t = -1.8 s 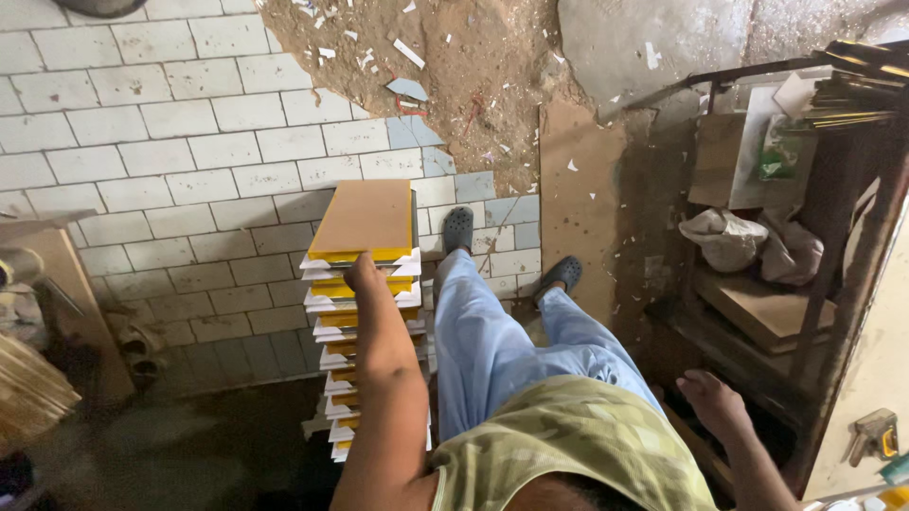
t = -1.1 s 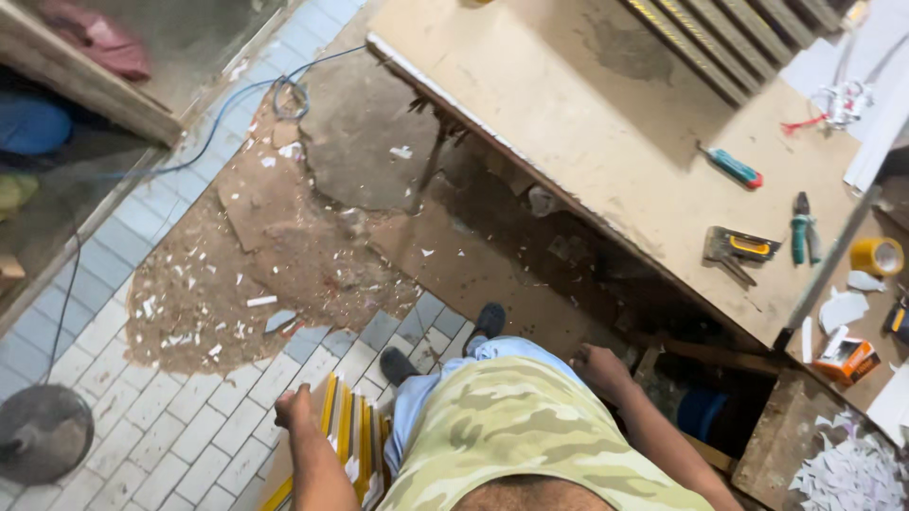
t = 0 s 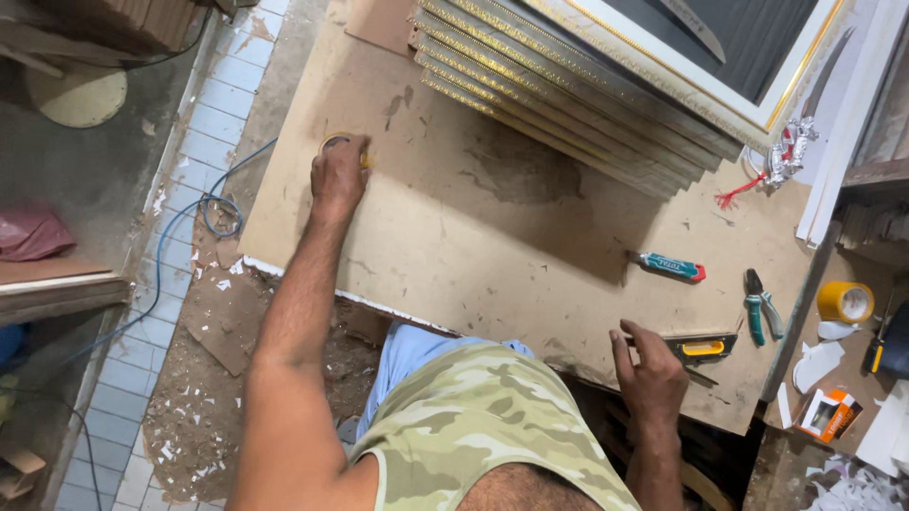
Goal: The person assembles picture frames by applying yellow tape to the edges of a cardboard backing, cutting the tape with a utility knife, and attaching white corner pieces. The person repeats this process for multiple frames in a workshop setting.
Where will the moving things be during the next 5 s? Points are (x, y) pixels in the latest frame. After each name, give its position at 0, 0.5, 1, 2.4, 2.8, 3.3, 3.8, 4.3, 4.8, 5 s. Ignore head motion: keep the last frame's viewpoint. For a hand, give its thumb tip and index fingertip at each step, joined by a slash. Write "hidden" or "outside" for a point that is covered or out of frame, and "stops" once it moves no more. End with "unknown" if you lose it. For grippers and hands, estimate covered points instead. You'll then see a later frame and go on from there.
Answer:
yellow tape roll: (348, 152) (371, 145) (354, 193) (408, 505) (427, 490) (436, 458) (451, 447) (453, 451) stops
sword picture frame with black lining and cardboard backing: (689, 43) outside outside (397, 301) (384, 353) stops
left hand: (368, 174)/(364, 140) (367, 195)/(362, 188) (343, 231)/(337, 223) (434, 442)/(413, 433) (466, 422)/(442, 405) (471, 429)/(463, 418) (474, 416)/(467, 412) stops
right hand: (616, 334)/(626, 324) outside outside (426, 401)/(420, 388) (461, 417)/(456, 401) (535, 307)/(533, 305) (533, 306)/(531, 299) (528, 308)/(528, 299) (529, 303)/(538, 279) (530, 303)/(546, 263)

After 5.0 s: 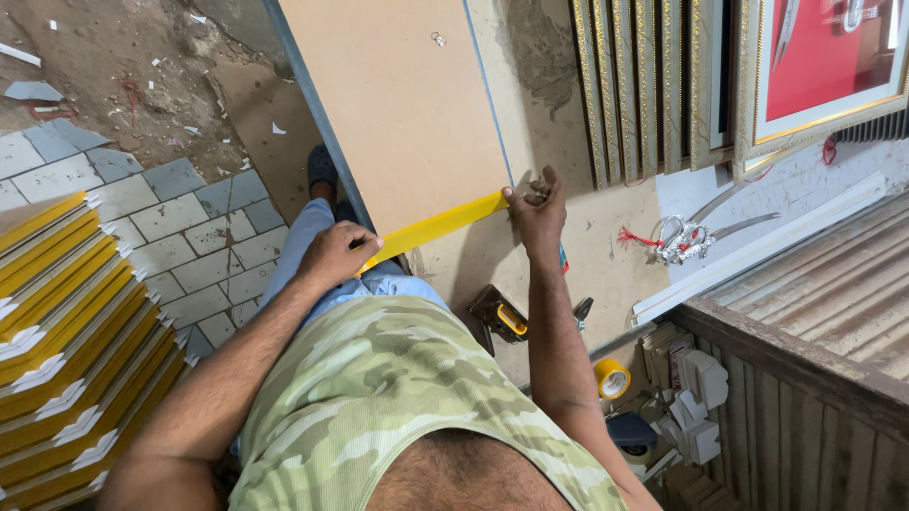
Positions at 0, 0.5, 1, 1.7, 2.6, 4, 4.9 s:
yellow tape roll: (362, 257) (364, 249) (365, 236) (374, 242) (359, 186) (355, 182) (408, 118)
sword picture frame with black lining and cardboard backing: (398, 102) (398, 102) (398, 102) (398, 102) (398, 102) (398, 102) (448, 66)
teal and red utility knife: (562, 260) (562, 260) (544, 251) (416, 247) (486, 125) stops
left hand: (379, 243)/(374, 244) (381, 240)/(376, 242) (382, 230)/(375, 229) (384, 230)/(381, 228) (396, 217)/(382, 190) (365, 217)/(379, 197) (428, 143)/(427, 110)
right hand: (508, 191)/(548, 169) (440, 240)/(466, 192) (535, 244)/(541, 233) (399, 261)/(415, 251) (419, 206)/(411, 182) (521, 172)/(527, 154) (463, 254)/(470, 254)

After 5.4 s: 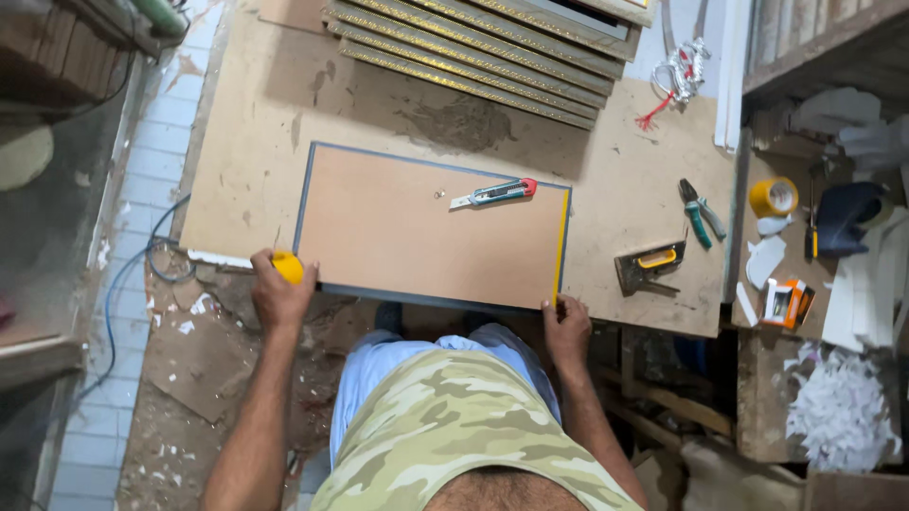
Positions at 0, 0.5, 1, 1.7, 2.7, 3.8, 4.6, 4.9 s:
yellow tape roll: (286, 267) (427, 305) (463, 309) (303, 324) (316, 321) (326, 321) (340, 313) (354, 303)
sword picture frame with black lining and cardboard backing: (433, 227) (483, 236) stops
teal and red utility knife: (496, 193) (496, 193) (496, 193) (496, 193) (496, 193) (496, 193) (536, 206) (489, 226)
left hand: (316, 264)/(272, 252) (433, 313)/(436, 287) (475, 326)/(486, 290) (316, 336)/(314, 323) (340, 315)/(330, 316) (351, 308)/(341, 307) (365, 303)/(356, 300) (373, 297)/(364, 295)
right hand: (546, 301)/(556, 297) (472, 313)/(484, 288) (471, 316)/(478, 294) (588, 316)/(589, 318) (584, 308)/(585, 309) (370, 356)/(361, 308) (545, 231)/(550, 210) (490, 242)/(495, 238)

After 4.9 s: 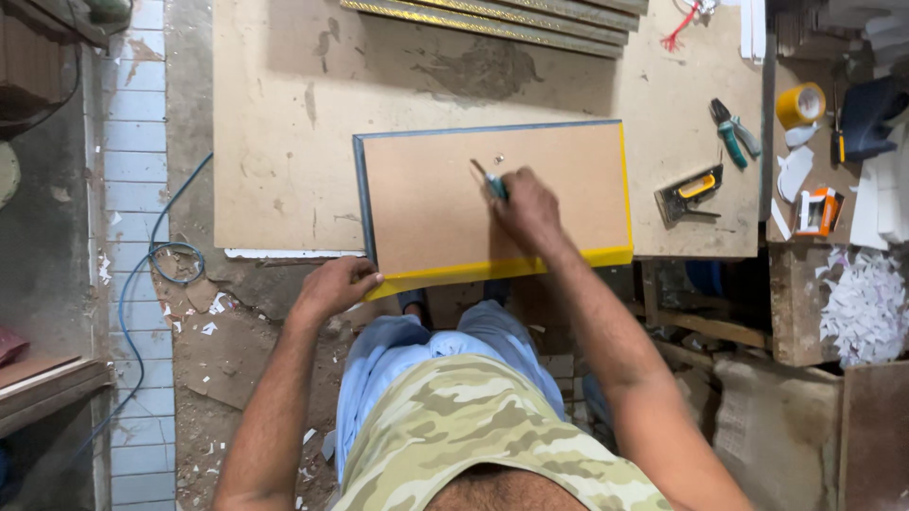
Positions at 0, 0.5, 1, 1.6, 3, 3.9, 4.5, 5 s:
yellow tape roll: (362, 287) (358, 281) (363, 277) (366, 281) (354, 236) (269, 219) (259, 227) (253, 228)
sword picture frame with black lining and cardboard backing: (494, 203) (494, 203) (494, 203) (494, 203) (494, 203) (494, 203) (360, 201) (337, 208)
teal and red utility knife: (494, 185) (399, 288) (401, 301) (401, 301) (392, 233) stops
left hand: (381, 280)/(372, 276) (379, 270)/(373, 269) (383, 265)/(377, 262) (383, 268)/(378, 265) (390, 271)/(378, 247) (313, 249)/(296, 220) (294, 247)/(284, 226) (285, 243)/(281, 222)
right hand: (498, 200)/(504, 194) (402, 315)/(404, 265) (401, 319)/(401, 270) (395, 316)/(393, 279) (458, 273)/(443, 258) (330, 261)/(307, 249) (534, 230)/(519, 222) (523, 226)/(508, 206)

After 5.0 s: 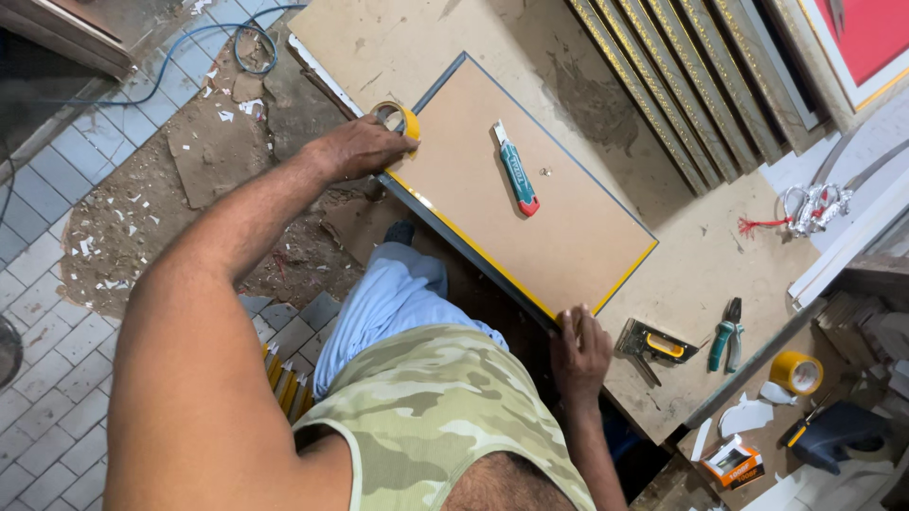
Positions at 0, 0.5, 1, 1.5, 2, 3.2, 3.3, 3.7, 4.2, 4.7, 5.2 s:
yellow tape roll: (395, 124) (416, 160) (408, 225) (377, 261) (379, 238) (394, 227) (392, 228) (387, 233) (392, 237) (394, 233) (365, 232)
sword picture frame with black lining and cardboard backing: (516, 192) (488, 249) stops
teal and red utility knife: (516, 170) (516, 170) (516, 170) (516, 170) (516, 170) (516, 170) (516, 170) (464, 242) (394, 245) (419, 252) (523, 278)
left hand: (397, 158)/(413, 144) (420, 190)/(431, 151) (420, 234)/(415, 207) (406, 259)/(394, 245) (401, 236)/(389, 231) (414, 227)/(401, 218) (414, 228)/(400, 220) (410, 230)/(398, 238) (412, 230)/(404, 225) (406, 232)/(399, 225) (396, 241)/(371, 219)
right hand: (552, 332)/(565, 310) (428, 246)/(437, 201) (433, 233)/(437, 213) (507, 180)/(513, 184) (505, 141)/(510, 138) (418, 221)/(461, 167) (416, 224)/(459, 168) (496, 256)/(515, 249) (432, 262)/(441, 252) (440, 266)/(454, 257) (457, 251)/(449, 233)

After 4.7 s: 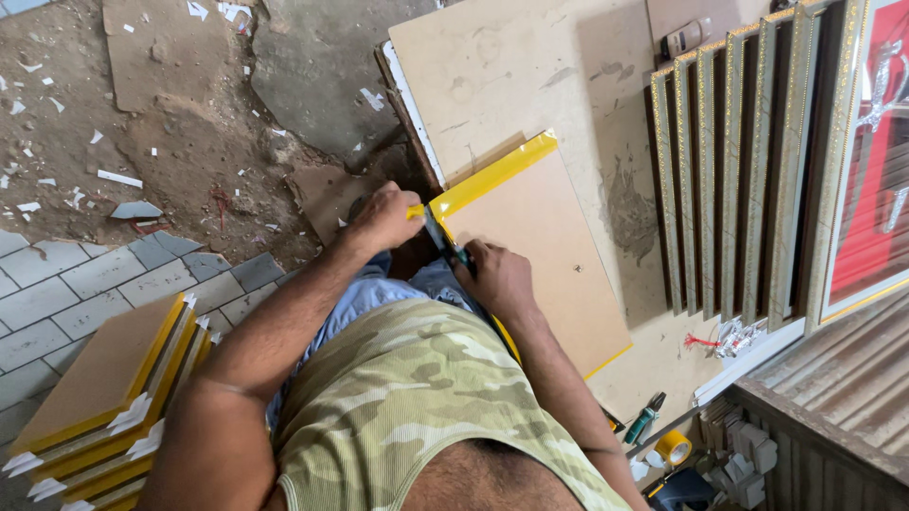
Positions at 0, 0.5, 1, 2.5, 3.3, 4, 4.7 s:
yellow tape roll: (408, 214) (388, 212) (400, 222) (427, 197) (552, 267) (505, 186) (503, 184)
sword picture frame with black lining and cardboard backing: (533, 263) (533, 263) (533, 263) (570, 257) (644, 314) stops
teal and red utility knife: (454, 251) (543, 295) hidden (555, 224) (765, 338) stops
left hand: (422, 217)/(414, 207) (420, 229)/(398, 200) (434, 243)/(417, 218) (449, 207)/(438, 187) (554, 292)/(558, 270) (504, 205)/(500, 182) (500, 203)/(495, 184)
right hand: (457, 262)/(472, 256) (480, 253)/(477, 233) (448, 243)/(436, 226) (528, 233)/(537, 225) (586, 343)/(583, 345) (585, 342)/(582, 344) (577, 335)/(588, 342)

